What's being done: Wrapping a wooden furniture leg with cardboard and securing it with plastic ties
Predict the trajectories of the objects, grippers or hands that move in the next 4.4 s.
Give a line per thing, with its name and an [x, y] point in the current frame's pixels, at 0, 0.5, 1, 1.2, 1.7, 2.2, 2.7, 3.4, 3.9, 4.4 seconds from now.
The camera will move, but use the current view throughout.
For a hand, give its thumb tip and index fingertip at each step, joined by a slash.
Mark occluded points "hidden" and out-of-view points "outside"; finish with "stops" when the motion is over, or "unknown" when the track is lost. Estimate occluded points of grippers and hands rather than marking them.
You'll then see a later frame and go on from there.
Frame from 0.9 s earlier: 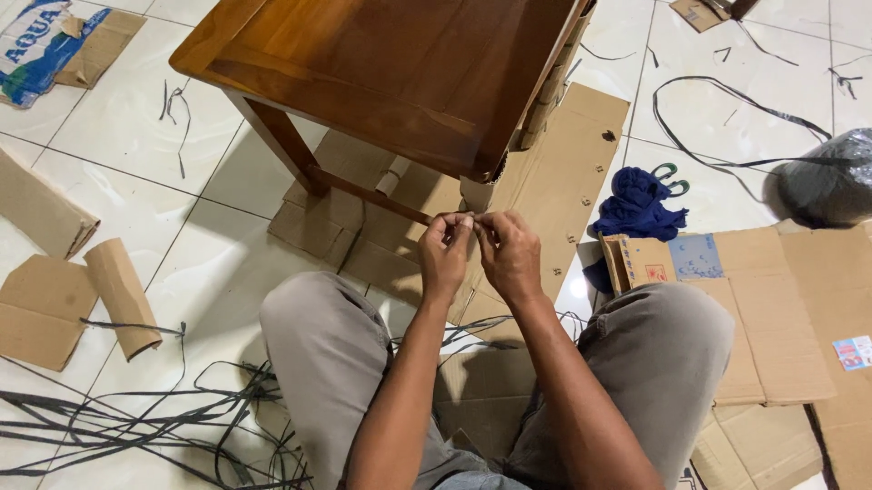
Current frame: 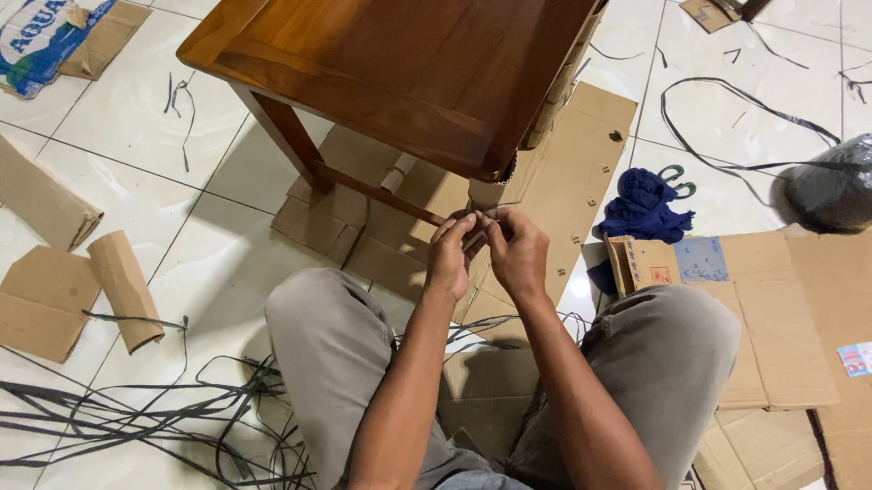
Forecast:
left hand: [471, 219]/[471, 214] [478, 233]/[485, 217] [468, 224]/[469, 223] [464, 219]/[467, 225] [450, 197]/[456, 198] [446, 207]/[439, 209] [456, 206]/[460, 213] [454, 201]/[446, 205] [457, 210]/[461, 214] [463, 207]/[467, 207]
right hand: [484, 221]/[488, 219] [480, 227]/[479, 223] [482, 231]/[481, 224] [486, 231]/[489, 218] [500, 208]/[501, 207] [502, 209]/[505, 212] [503, 207]/[503, 208] [493, 206]/[497, 209] [487, 209]/[488, 207] [481, 211]/[478, 205]

